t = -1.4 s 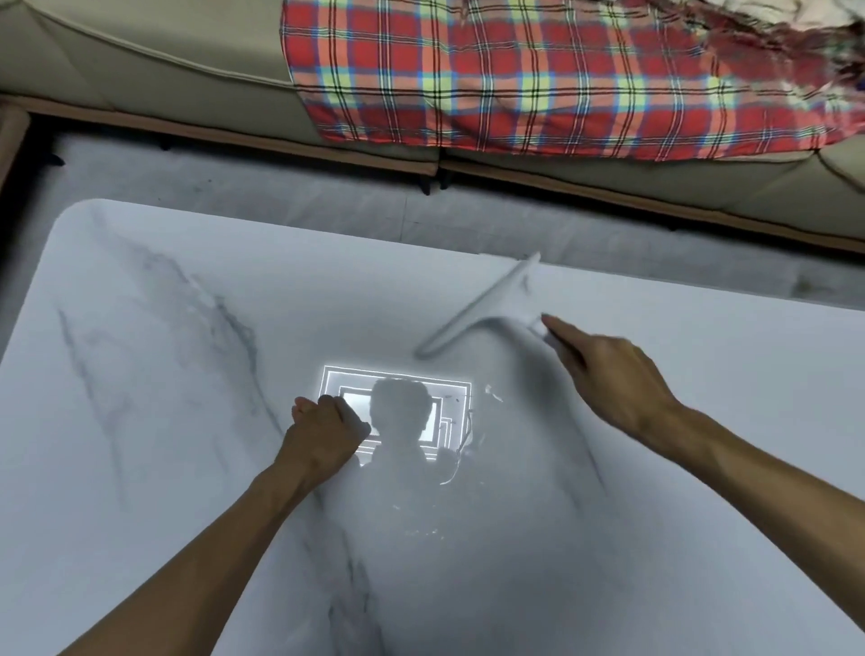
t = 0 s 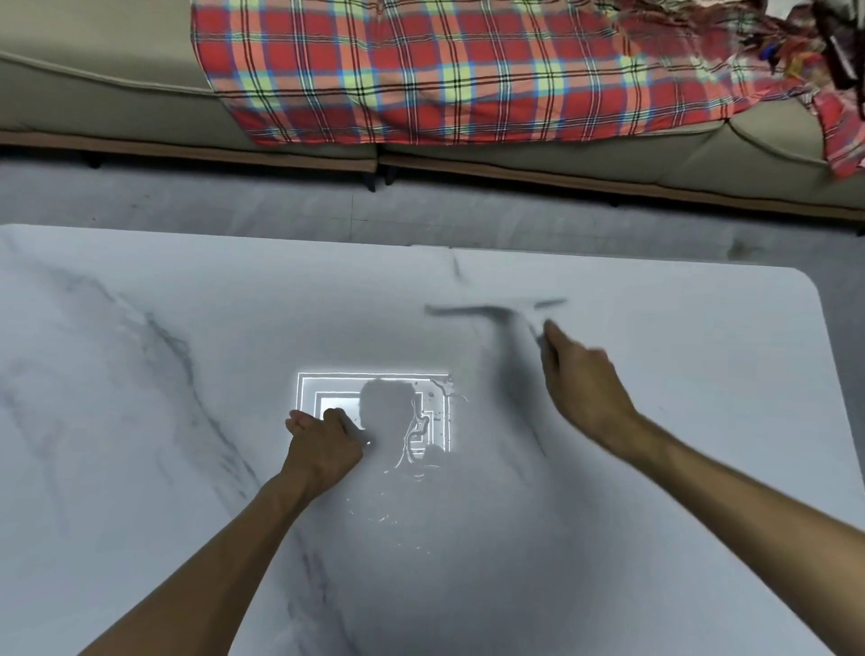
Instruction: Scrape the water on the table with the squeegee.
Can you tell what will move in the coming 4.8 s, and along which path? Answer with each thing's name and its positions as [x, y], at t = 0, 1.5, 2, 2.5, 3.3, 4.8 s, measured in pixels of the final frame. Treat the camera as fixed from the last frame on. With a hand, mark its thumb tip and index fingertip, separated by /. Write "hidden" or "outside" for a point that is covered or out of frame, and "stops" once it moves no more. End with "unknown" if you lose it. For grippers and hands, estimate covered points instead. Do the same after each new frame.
white squeegee: [520, 311] [473, 458] [404, 376] [458, 553] [330, 593] outside
left hand: [332, 441]/[334, 430] [253, 585]/[261, 572] [256, 592]/[247, 565] [236, 620]/[236, 618] outside outside
right hand: [546, 342]/[544, 331] [507, 511]/[501, 472] [423, 409]/[426, 390] [504, 593]/[487, 551] [417, 614]/[385, 582] outside

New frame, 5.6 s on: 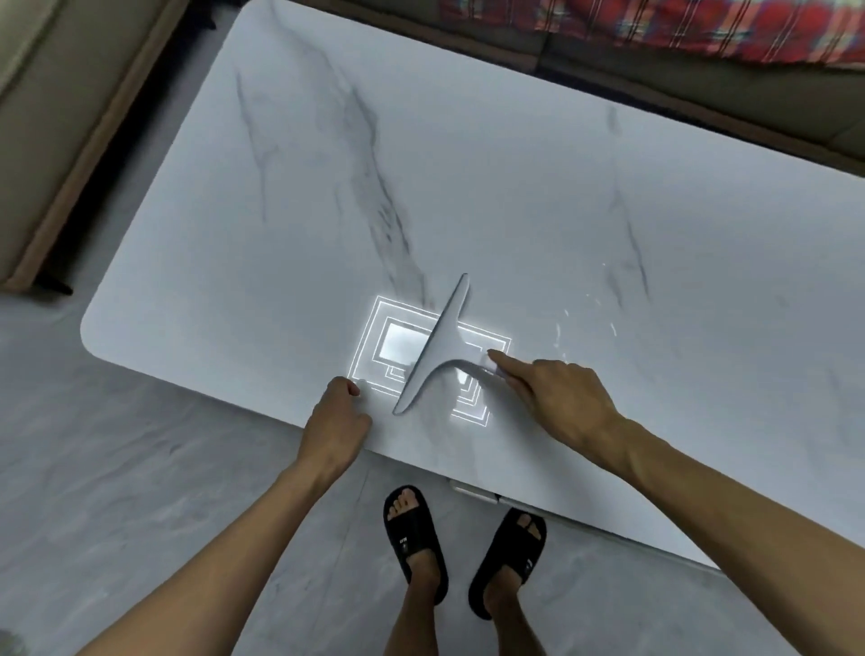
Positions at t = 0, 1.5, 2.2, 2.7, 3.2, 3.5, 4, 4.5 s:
white squeegee: [447, 346] [606, 464] [695, 476] [445, 428] [592, 398] [679, 409] [541, 331] [712, 294]
left hand: [355, 418]/[358, 394] [458, 467]/[456, 450] [465, 449]/[461, 441] [413, 410]/[406, 405] [450, 407]/[447, 405] [484, 404]/[481, 392] [478, 332]/[482, 330] [549, 334]/[532, 325]
right hand: [510, 371]/[488, 347] [670, 488]/[638, 457] [779, 504]/[742, 474] [500, 431]/[477, 416] [669, 425]/[644, 404] [752, 432]/[720, 410] [597, 330]/[572, 324] [792, 305]/[757, 288]

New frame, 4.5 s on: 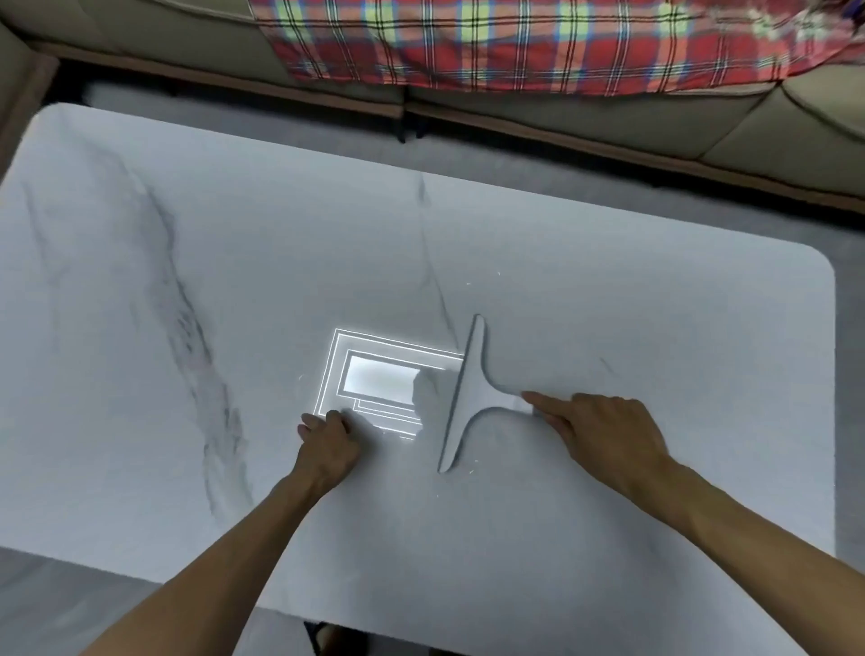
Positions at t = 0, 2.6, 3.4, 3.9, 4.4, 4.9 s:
white squeegee: [478, 395] [573, 294] [598, 296] [564, 298] [530, 282] [550, 400]
left hand: [344, 440]/[337, 426] [406, 330]/[399, 362] [421, 391]/[416, 379] [423, 379]/[419, 368] [405, 436]/[404, 414] [400, 454]/[399, 426]
right hand: [550, 405]/[524, 384] [610, 341]/[600, 297] [618, 330]/[618, 292] [590, 370]/[586, 319] [565, 342]/[551, 295] [603, 480]/[584, 419]

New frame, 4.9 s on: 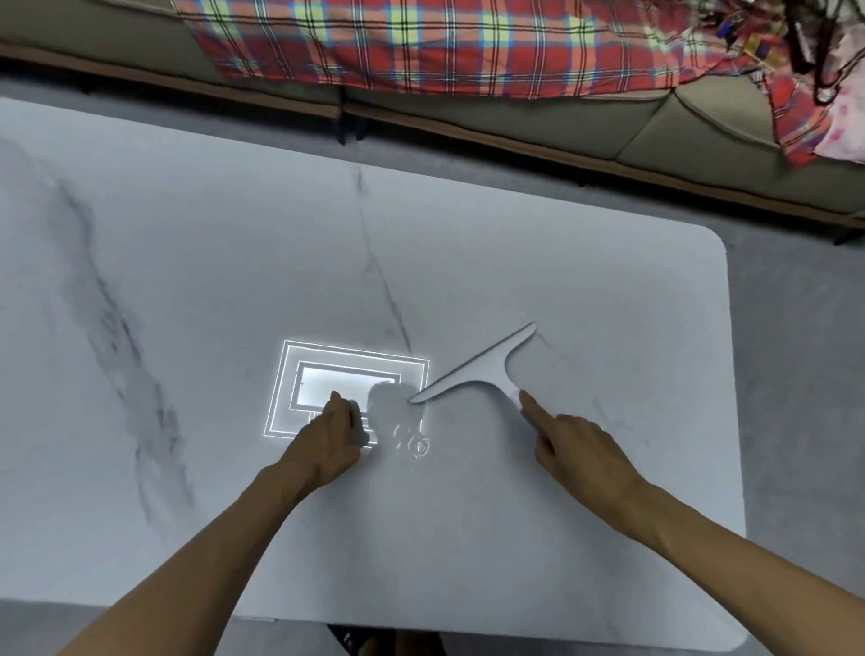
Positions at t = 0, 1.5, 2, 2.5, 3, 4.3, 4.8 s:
white squeegee: [489, 368] [260, 377] [500, 372] [308, 477] [491, 463] [435, 619] [473, 586]
left hand: [349, 435]/[347, 409] [226, 496]/[225, 483] [338, 463]/[343, 461] [256, 532]/[261, 512] [335, 577]/[337, 562] [334, 622]/[338, 605] [367, 633]/[363, 611]
right hand: [541, 436]/[521, 382] [340, 360]/[323, 354] [568, 395]/[552, 377] [383, 475]/[357, 457] [572, 490]/[548, 460] [507, 628]/[478, 598] [560, 589]/[530, 564]

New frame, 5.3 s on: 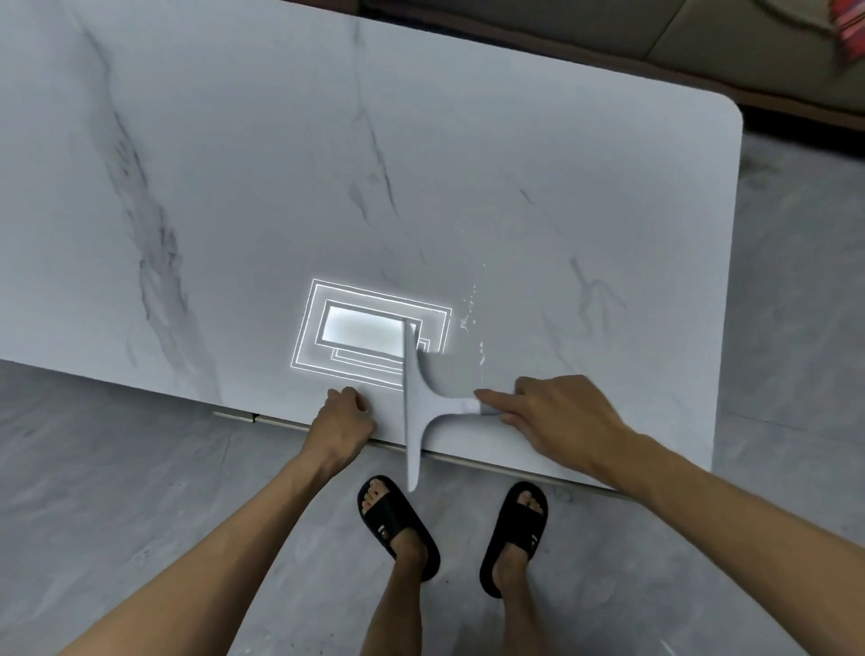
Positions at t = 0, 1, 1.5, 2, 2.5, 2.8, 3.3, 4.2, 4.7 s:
white squeegee: [426, 404] [362, 398] [562, 303] [434, 292] [580, 239] [501, 189] [608, 186] [603, 146] [488, 103]
left hand: [361, 414]/[363, 416] [341, 398]/[340, 393] [431, 373]/[430, 364] [399, 322]/[399, 323] [435, 288]/[434, 304] [429, 255]/[430, 263] [475, 236]/[485, 226] [477, 233]/[475, 229] [381, 310]/[381, 298]
right hand: [501, 414]/[479, 395] [439, 378]/[405, 372] [638, 296]/[607, 284] [504, 275]/[479, 270] [659, 248]/[640, 233] [566, 182]/[546, 178] [682, 193]/[661, 185] [645, 177]/[626, 158] [519, 157]/[508, 113]

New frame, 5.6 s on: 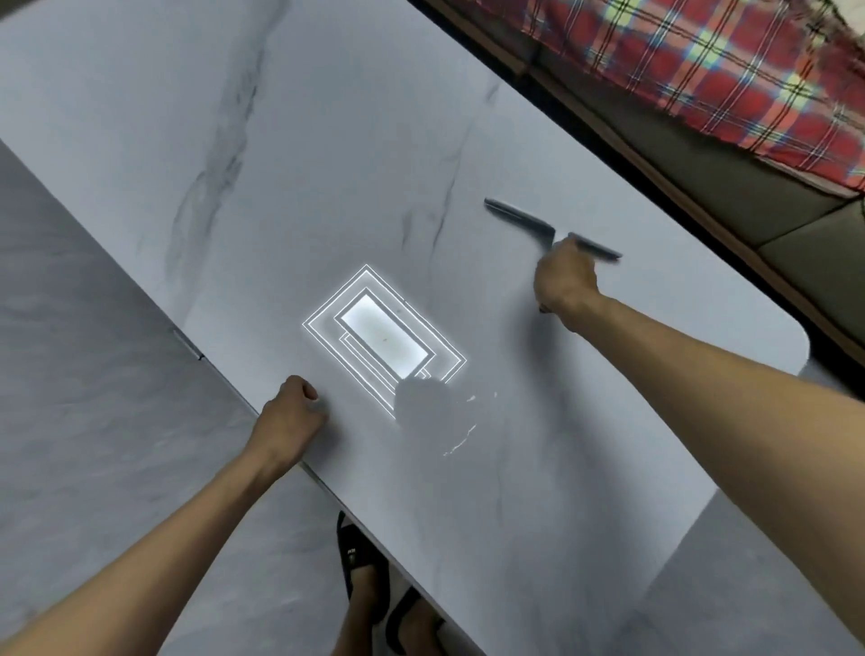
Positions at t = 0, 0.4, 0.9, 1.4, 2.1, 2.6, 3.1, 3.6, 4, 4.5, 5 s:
white squeegee: [558, 233] [409, 278] [456, 454] [193, 382] [465, 438] [371, 469] [543, 466] [608, 252] [657, 229] [584, 381] [555, 365]
left hand: [316, 410]/[313, 396] [285, 425]/[286, 409] [292, 443]/[297, 432] [169, 406]/[165, 395] [321, 433]/[324, 426] [326, 435]/[330, 422] [402, 466]/[401, 461] [456, 430]/[454, 413] [485, 444]/[489, 429] [477, 444]/[486, 430] [453, 452]/[459, 431]
right hand: [549, 266]/[563, 244] [439, 356]/[430, 303] [526, 506]/[489, 455] [253, 382]/[229, 366] [533, 482]/[511, 448] [441, 510]/[425, 485] [604, 484]/[574, 459] [676, 289]/[653, 267] [672, 276]/[664, 245] [653, 428]/[612, 374] [633, 419]/[595, 370]

